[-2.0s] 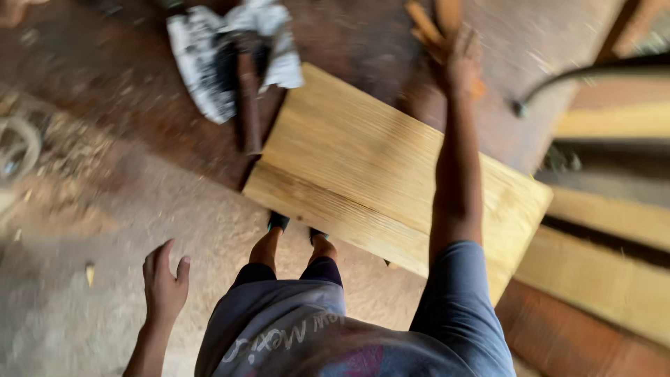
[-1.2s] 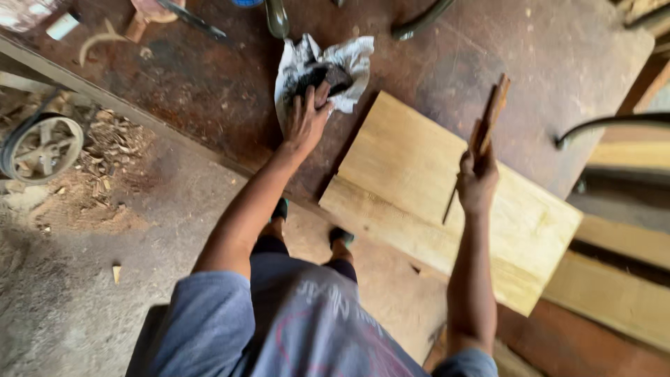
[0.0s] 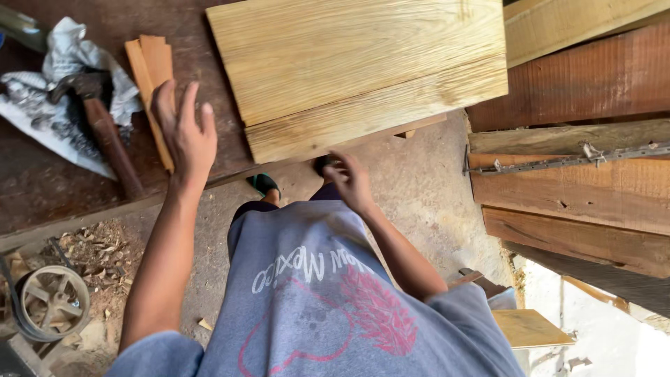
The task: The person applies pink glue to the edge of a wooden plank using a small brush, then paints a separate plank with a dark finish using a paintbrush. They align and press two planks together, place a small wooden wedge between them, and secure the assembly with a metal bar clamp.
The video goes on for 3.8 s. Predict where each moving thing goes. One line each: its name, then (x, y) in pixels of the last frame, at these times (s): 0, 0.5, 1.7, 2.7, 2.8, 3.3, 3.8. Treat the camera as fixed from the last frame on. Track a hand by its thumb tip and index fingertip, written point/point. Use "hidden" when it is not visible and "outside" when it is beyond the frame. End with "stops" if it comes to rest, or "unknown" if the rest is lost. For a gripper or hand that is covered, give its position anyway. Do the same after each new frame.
bundle of thin wooden strips: (153, 89) (161, 115) stops
wide yellow wooden plank: (361, 47) (358, 56) (378, 38) (409, 25) (407, 26) (408, 23) (360, 45)
narrow yellow wooden plank: (382, 110) (391, 108) (388, 106) (399, 105) (401, 103) (410, 98) (394, 106)
left hand: (207, 108)/(193, 87) (355, 9)/(346, 3) (500, 26)/(508, 21) (502, 35)/(504, 41) (502, 34)/(503, 42) (432, 2)/outside (353, 21)/(332, 7)
right hand: (327, 170)/(329, 154) (394, 139)/(388, 144) (500, 81)/(488, 85) (499, 82)/(486, 89) (501, 80)/(487, 87) (499, 84)/(489, 85) (493, 83)/(486, 83)

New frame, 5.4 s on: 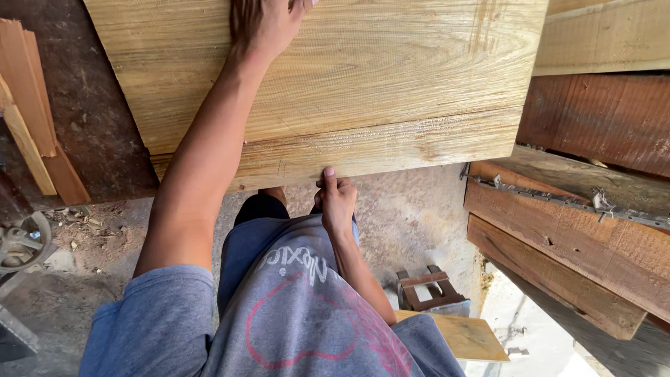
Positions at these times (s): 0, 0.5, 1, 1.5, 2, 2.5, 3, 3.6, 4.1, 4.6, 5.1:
wide yellow wooden plank: hidden hidden (309, 35) (330, 26) stops
narrow yellow wooden plank: (340, 150) (335, 152) (328, 139) (340, 130) stops
long metal bar clamp: (591, 207) (591, 207) (591, 207) (591, 207) (591, 207) (591, 207) (617, 200) (583, 150) outside (527, 260) (402, 240)
right hand: (331, 168)/(321, 184) (330, 167)/(321, 183) (330, 170)/(321, 184) (412, 185)/(402, 188) (432, 251)/(421, 250) (480, 295)/(471, 290) (496, 308)/(482, 303) (485, 307)/(471, 305) (483, 299)/(465, 282) (472, 356)/(473, 346) (439, 348)/(431, 345)

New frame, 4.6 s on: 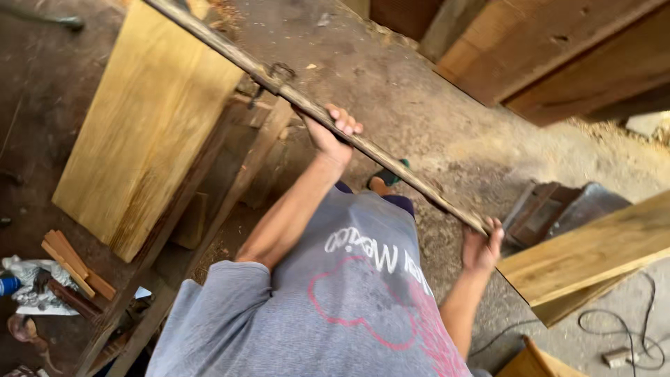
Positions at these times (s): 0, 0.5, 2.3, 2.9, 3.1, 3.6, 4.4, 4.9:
wide yellow wooden plank: (128, 115) (128, 115) hidden (106, 198) stops
narrow yellow wooden plank: (180, 147) (180, 147) hidden (153, 207) stops
long metal bar clamp: (298, 102) (222, 182) (112, 303) (154, 254) (176, 245) (187, 244) (209, 239) (213, 245)
left hand: (296, 104)/(330, 118) (227, 198)/(255, 207) (143, 289)/(152, 284) (142, 259)/(162, 259) (163, 251)/(187, 251) (206, 241)/(240, 242) (217, 207)/(205, 202) (222, 246)/(214, 212)
right hand: (505, 232)/(498, 220) (445, 250)/(442, 255) unknown

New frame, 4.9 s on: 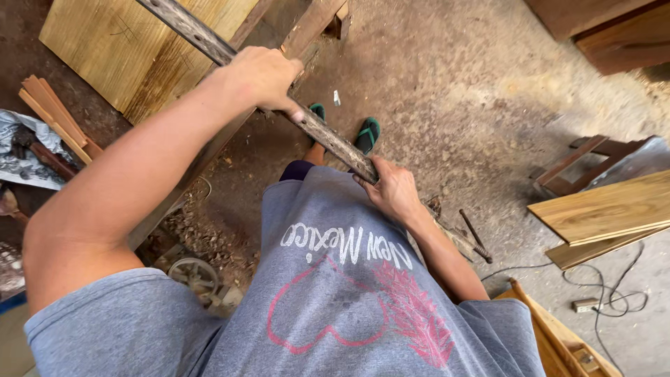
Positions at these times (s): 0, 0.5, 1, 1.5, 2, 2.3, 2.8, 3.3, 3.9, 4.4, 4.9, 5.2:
long metal bar clamp: (288, 108) (305, 105) (311, 91) (317, 90) (305, 97) (291, 99) (292, 96) (296, 83) (188, 27) outside outside outside
left hand: (292, 116)/(282, 69) (304, 136)/(326, 100) (351, 73)/(361, 66) (359, 64)/(363, 58) (354, 81)/(358, 78) (348, 89)/(352, 87) (328, 97)/(330, 91) (344, 113)/(346, 109) (180, 3)/(194, 15) outside outside outside
right hand: (356, 178)/(368, 158) (363, 175)/(377, 157) (373, 171)/(386, 146) (376, 171)/(389, 145) (374, 179)/(384, 149) (370, 179)/(380, 150) (372, 165)/(382, 142) (349, 139)/(358, 120) (380, 172)/(388, 141) (273, 86)/(276, 76) (281, 95)/(284, 83) (293, 98)/(300, 86)

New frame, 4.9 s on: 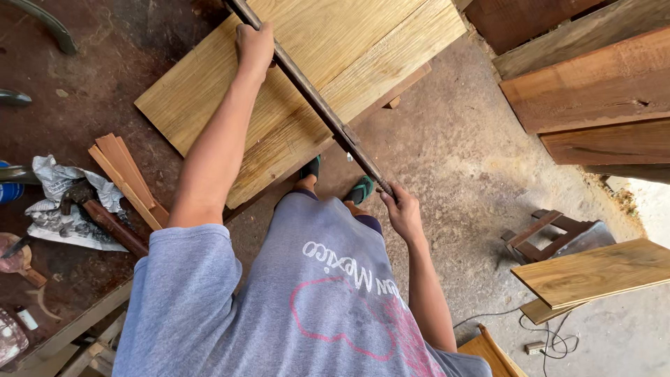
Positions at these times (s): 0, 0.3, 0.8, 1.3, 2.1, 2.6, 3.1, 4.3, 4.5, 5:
long metal bar clamp: (285, 65) (301, 84) (306, 91) (309, 97) (314, 100) (317, 101) (316, 103) (313, 97) stops
left hand: (267, 23)/(262, 35) (293, 65)/(276, 63) (288, 60)/(280, 61) (288, 63)/(279, 63) (315, 147)/(280, 95) stops
right hand: (382, 193)/(384, 182) (381, 190)/(385, 179) (373, 199)/(377, 190) (373, 228)/(378, 212) (421, 192)/(415, 192) (439, 164)/(429, 163) (415, 199)/(413, 190) (410, 148)/(405, 150) (400, 150)/(406, 142) (377, 159)/(370, 164)

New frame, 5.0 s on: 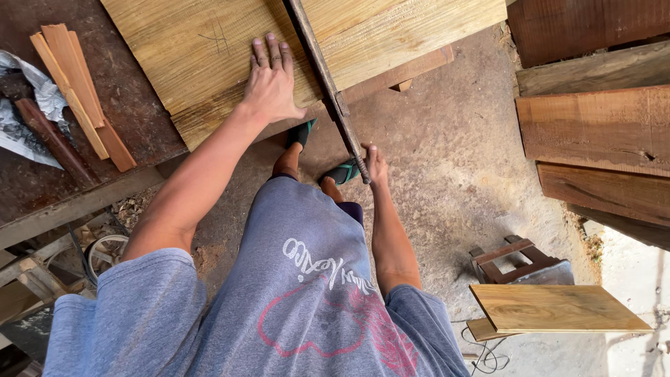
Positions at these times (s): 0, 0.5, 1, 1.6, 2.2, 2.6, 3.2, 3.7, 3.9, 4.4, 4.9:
left hand: (303, 113)/(278, 41) (302, 115)/(278, 43) (301, 110)/(277, 36) (355, 115)/(344, 119) (351, 120)/(342, 127) (353, 119)/(343, 120) (353, 118)/(339, 114) (356, 119)/(346, 120) (357, 118)/(347, 121) (355, 119)/(346, 122) (350, 118)/(342, 122)
right hand: (369, 144)/(360, 147) (349, 158)/(339, 155) (334, 172)/(315, 172) (328, 176)/(319, 174) (317, 192)/(307, 197) (307, 197)/(301, 197) (396, 133)/(389, 132) (424, 159)/(433, 149) (387, 151)/(395, 142) (366, 159)/(367, 157) (343, 163)/(335, 166)

